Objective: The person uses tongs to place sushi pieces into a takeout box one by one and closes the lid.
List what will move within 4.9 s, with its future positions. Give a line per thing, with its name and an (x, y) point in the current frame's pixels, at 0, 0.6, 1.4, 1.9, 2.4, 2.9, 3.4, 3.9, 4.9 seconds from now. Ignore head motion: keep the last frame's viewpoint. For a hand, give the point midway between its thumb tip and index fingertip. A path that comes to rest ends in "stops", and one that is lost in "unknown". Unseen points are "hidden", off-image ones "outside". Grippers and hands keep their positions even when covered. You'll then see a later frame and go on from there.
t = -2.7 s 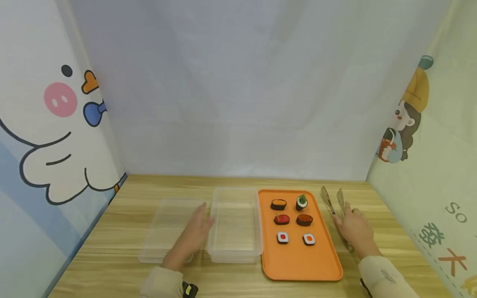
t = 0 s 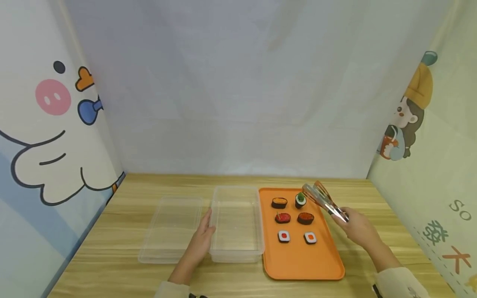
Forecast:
metal tongs: (329, 204) (323, 210) (321, 201) (294, 190) (259, 192) (245, 199) (240, 201) (241, 201) (294, 196)
green-topped sushi roll: (300, 200) (300, 200) (300, 190) (271, 182) (238, 186) (224, 195) (221, 197) (222, 200) (222, 200)
right hand: (326, 209) (321, 215) (319, 208) (296, 199) (265, 198) (250, 201) (245, 203) (245, 203) (296, 199)

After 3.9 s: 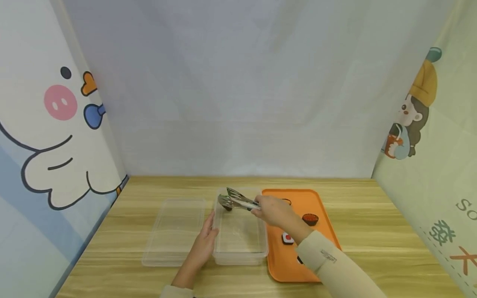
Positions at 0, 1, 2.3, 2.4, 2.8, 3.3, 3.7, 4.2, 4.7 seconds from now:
metal tongs: (244, 203) (299, 197) (303, 202) (301, 199) (286, 194) (264, 198) stops
orange-topped gunkan sushi: (287, 201) (287, 201) (282, 200) (281, 197) (265, 192) (244, 199) stops
right hand: (249, 204) (300, 200) (305, 203) (305, 200) (292, 196) (270, 198) (266, 199) (267, 198) (271, 197)

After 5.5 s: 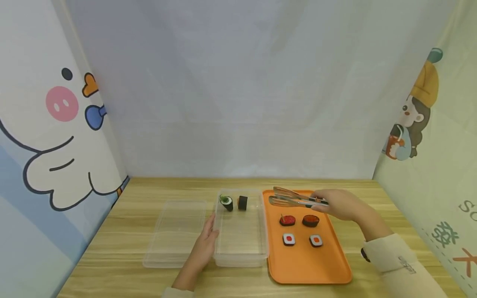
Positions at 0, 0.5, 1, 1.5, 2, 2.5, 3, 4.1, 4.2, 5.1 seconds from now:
metal tongs: (300, 199) (313, 213) (313, 219) (308, 218) (308, 212) (291, 203) (262, 206) (256, 207) (262, 205) (317, 214)
red roe sushi with cucumber: (287, 220) (287, 220) (287, 220) (286, 219) (285, 210) (266, 203) (238, 207) (228, 223) stops
right hand: (303, 201) (314, 213) (315, 218) (310, 217) (311, 211) (297, 204) (269, 206) (264, 206) (268, 206) (318, 214)

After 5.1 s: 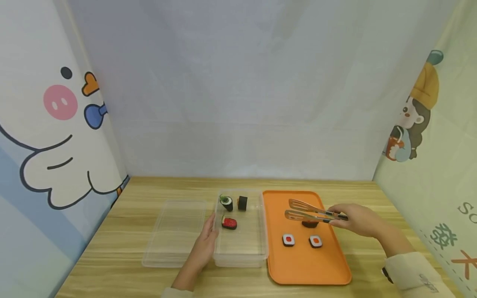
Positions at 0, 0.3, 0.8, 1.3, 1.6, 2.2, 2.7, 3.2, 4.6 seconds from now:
metal tongs: (317, 214) (328, 217) (337, 222) (337, 223) (336, 223) (323, 211) (291, 206) (276, 208) (313, 227)
dark orange roe sushi: (310, 222) (310, 222) (310, 222) (310, 221) (308, 218) (292, 205) (260, 203) (247, 208) (247, 216)
right hand: (319, 215) (329, 218) (340, 222) (340, 224) (338, 225) (326, 212) (296, 205) (282, 208) (317, 226)

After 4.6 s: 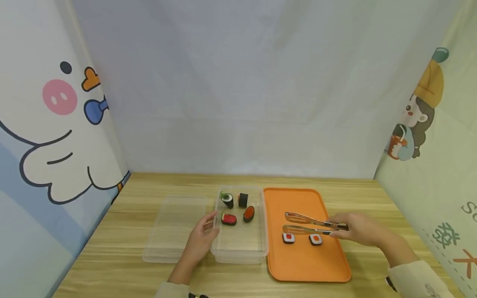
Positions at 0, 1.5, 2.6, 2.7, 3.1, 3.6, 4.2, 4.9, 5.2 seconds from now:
metal tongs: (315, 226) (310, 223) (263, 223) (259, 223) (255, 225) (286, 219) (322, 229) (344, 239) (344, 239)
square maki with red center: (288, 238) (284, 222) (237, 224) (234, 224) (226, 245) stops
right hand: (319, 225) (316, 222) (270, 221) (268, 221) (263, 222) (291, 219) (325, 229) (347, 238) (347, 239)

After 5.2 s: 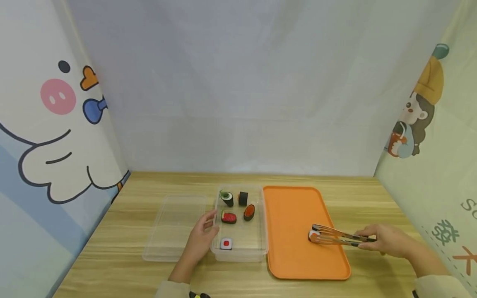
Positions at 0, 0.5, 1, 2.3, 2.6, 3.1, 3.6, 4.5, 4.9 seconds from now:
metal tongs: (343, 237) (334, 227) (315, 214) (278, 224) (285, 217) (304, 205) (323, 196) (340, 204) (341, 209)
square maki with orange center: (315, 236) (305, 225) (286, 212) (246, 236) (253, 238) stops
right hand: (346, 237) (336, 226) (319, 213) (284, 221) (290, 216) (307, 209) (323, 202) (335, 206) (335, 208)

